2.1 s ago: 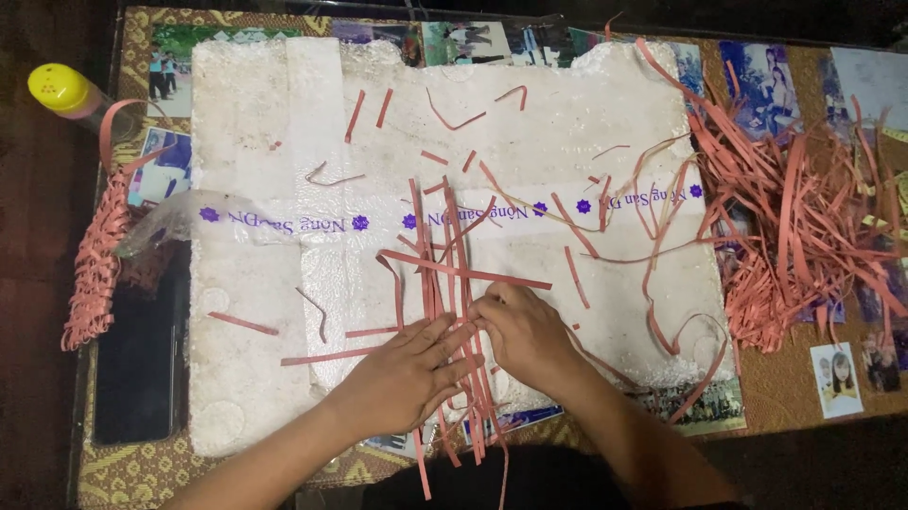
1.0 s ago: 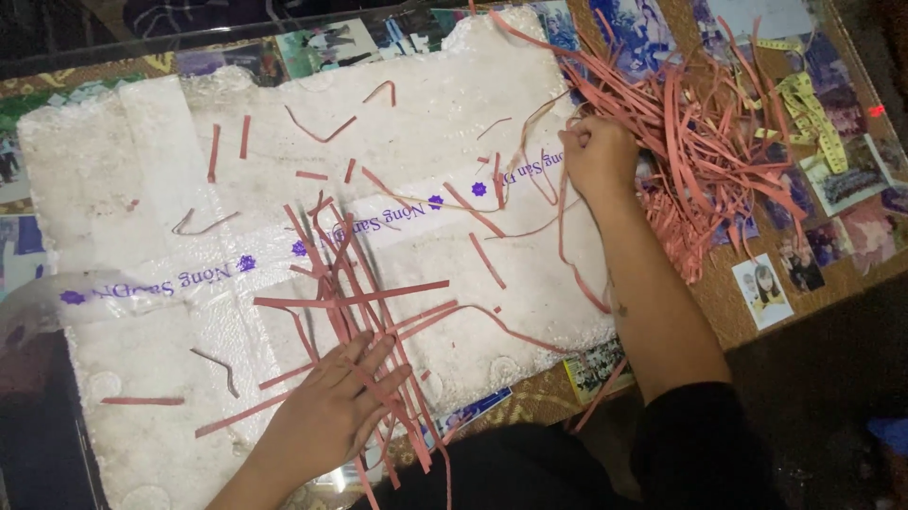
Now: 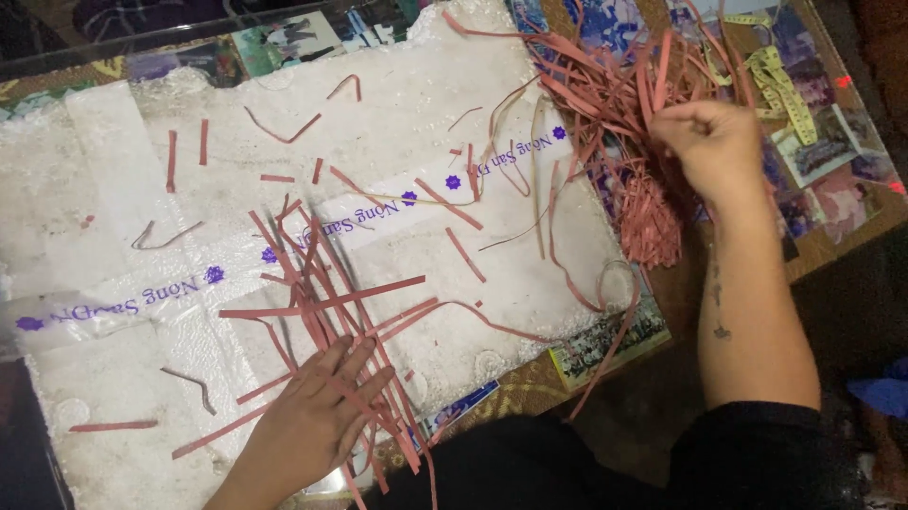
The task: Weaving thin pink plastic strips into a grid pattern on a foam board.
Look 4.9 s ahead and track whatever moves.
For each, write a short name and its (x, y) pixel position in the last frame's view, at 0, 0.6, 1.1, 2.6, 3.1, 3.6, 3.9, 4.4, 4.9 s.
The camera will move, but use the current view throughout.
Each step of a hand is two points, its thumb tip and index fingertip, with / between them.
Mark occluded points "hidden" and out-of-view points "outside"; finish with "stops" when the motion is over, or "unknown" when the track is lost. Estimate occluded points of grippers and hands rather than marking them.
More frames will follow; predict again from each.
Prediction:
long thin pink plastic strip: (663, 78) (669, 75) (689, 45) hidden hidden (520, 273) (526, 260) stops
tangled pile of pink strips: (638, 127) (637, 120) (639, 126) hidden (626, 141) stops
right hand: (653, 129)/(652, 122) (638, 112)/(620, 113) (647, 107)/(637, 103) unknown

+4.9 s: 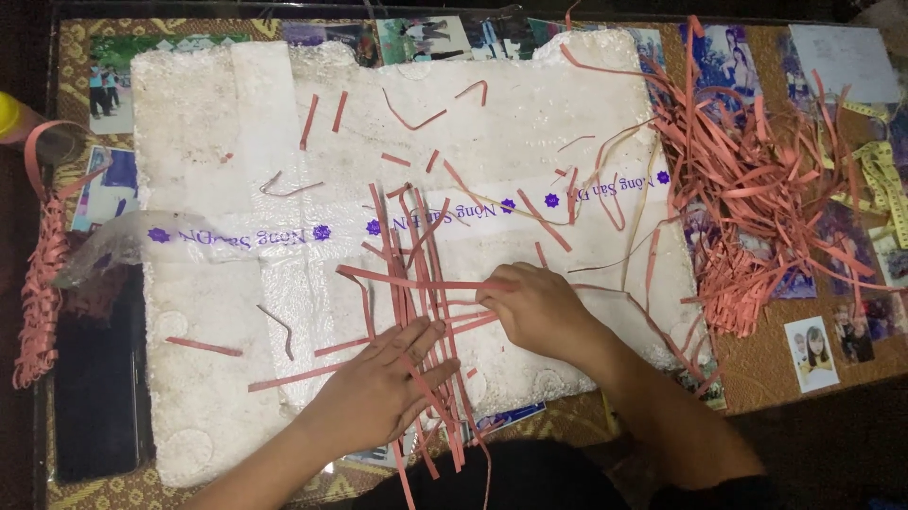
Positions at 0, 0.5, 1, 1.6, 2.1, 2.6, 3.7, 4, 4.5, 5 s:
long thin pink plastic strip: (617, 292) (607, 302) (605, 307) (612, 312) (599, 300) (586, 293) (570, 287) (577, 329) (566, 311) (570, 325)
right hand: (487, 302)/(486, 306) (469, 306)/(455, 303) (479, 300)/(463, 305) (485, 304)/(475, 315) (470, 305)/(459, 314) (450, 301)/(448, 308) (447, 310)/(451, 322) (442, 312)/(443, 319) (427, 306)/(415, 309) (461, 281)/(444, 289)

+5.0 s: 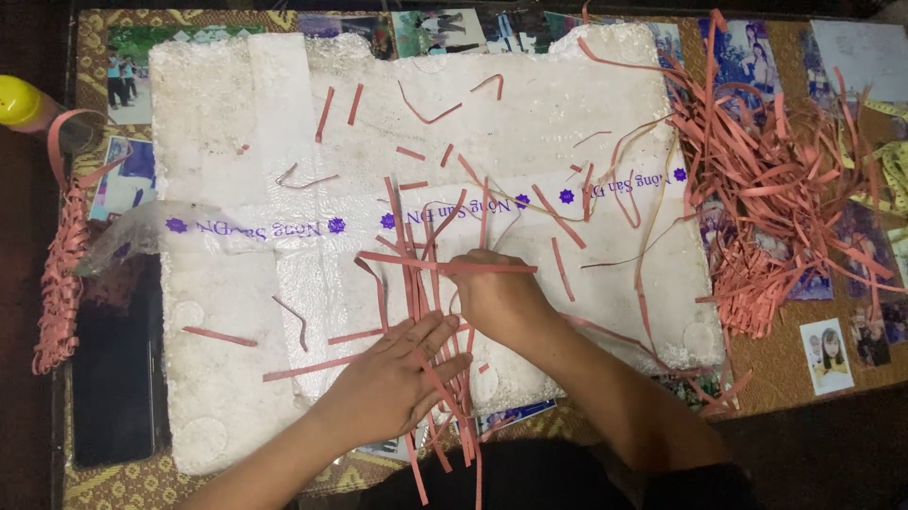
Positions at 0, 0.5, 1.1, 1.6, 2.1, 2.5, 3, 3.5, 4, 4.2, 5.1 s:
long thin pink plastic strip: (585, 323) (573, 275) (569, 283) (569, 280) (567, 264) (562, 262) (558, 262) (555, 260) (555, 254) (558, 261) (537, 271)
right hand: (475, 277)/(458, 285) (449, 286)/(436, 283) (450, 306)/(428, 253) (455, 287)/(447, 300) (462, 293)/(458, 309) (447, 292)/(433, 300) (432, 301)/(442, 310) (434, 308)/(416, 304) (427, 303)/(415, 293) (428, 296)/(418, 295) (422, 301)/(409, 300)

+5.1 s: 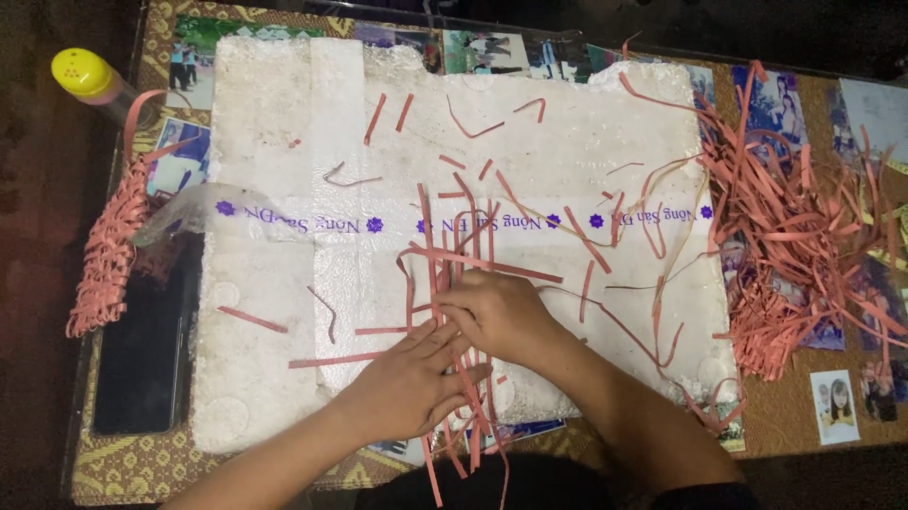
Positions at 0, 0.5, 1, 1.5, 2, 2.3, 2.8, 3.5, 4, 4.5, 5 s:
long thin pink plastic strip: (565, 289) (567, 282) (568, 276) (565, 278) (570, 286) (567, 297) (568, 292) (572, 292) (556, 290) (543, 292) (543, 283)
right hand: (449, 306)/(436, 304) (438, 309)/(433, 315) (440, 324)/(426, 330) (442, 311)/(438, 320) (446, 295)/(441, 303) (455, 297)/(438, 275) (453, 301)/(434, 295) (537, 303)/(535, 293) (516, 291)/(516, 290) (434, 310)/(435, 314) (431, 305)/(433, 302)

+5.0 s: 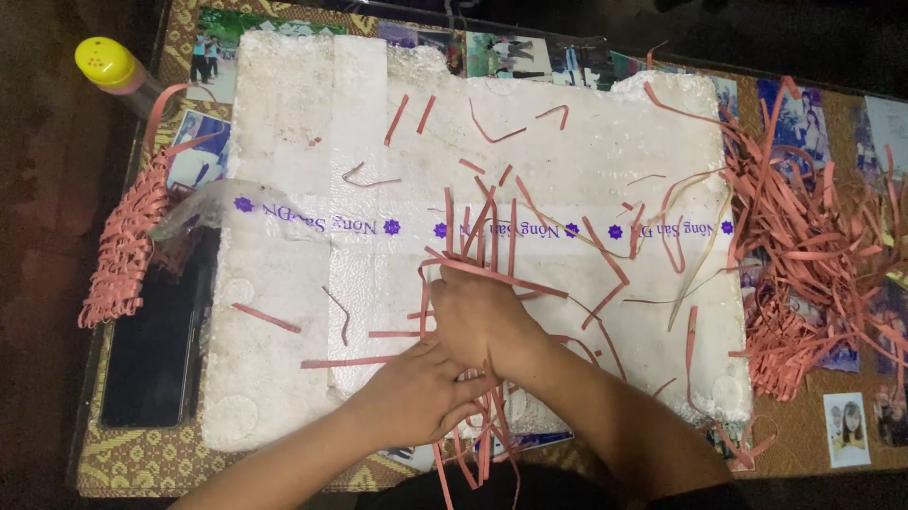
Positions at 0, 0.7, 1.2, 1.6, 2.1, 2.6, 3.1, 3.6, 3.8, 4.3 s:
long thin pink plastic strip: (560, 295) (532, 294) (533, 297) (532, 336) (537, 301) (533, 303) (525, 310) (517, 321) stops
right hand: (446, 311)/(448, 309) (428, 324)/(408, 318) (471, 402)/(452, 323) (402, 350)/(397, 358) (528, 348)/(535, 318) (517, 309)/(508, 303) (514, 305)/(505, 311) (515, 321)/(508, 325) (518, 314)/(505, 304) (494, 355)/(480, 320)

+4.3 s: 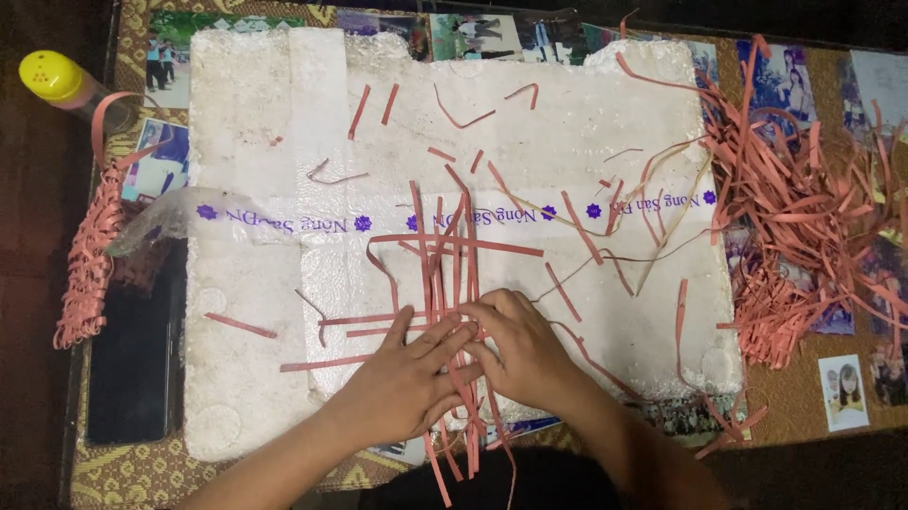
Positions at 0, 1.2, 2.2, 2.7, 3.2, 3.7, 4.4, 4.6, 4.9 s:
left hand: (465, 401)/(483, 370) (422, 348)/(427, 312) (432, 350)/(425, 315) (434, 350)/(427, 317) (440, 386)/(423, 350) (426, 409)/(413, 373) (422, 362)/(412, 333) (431, 358)/(420, 330) (445, 368)/(439, 330)
right hand: (474, 343)/(458, 309) (467, 338)/(461, 309) (471, 336)/(466, 316) (497, 329)/(492, 302) (482, 356)/(485, 321) (442, 390)/(445, 327) stops

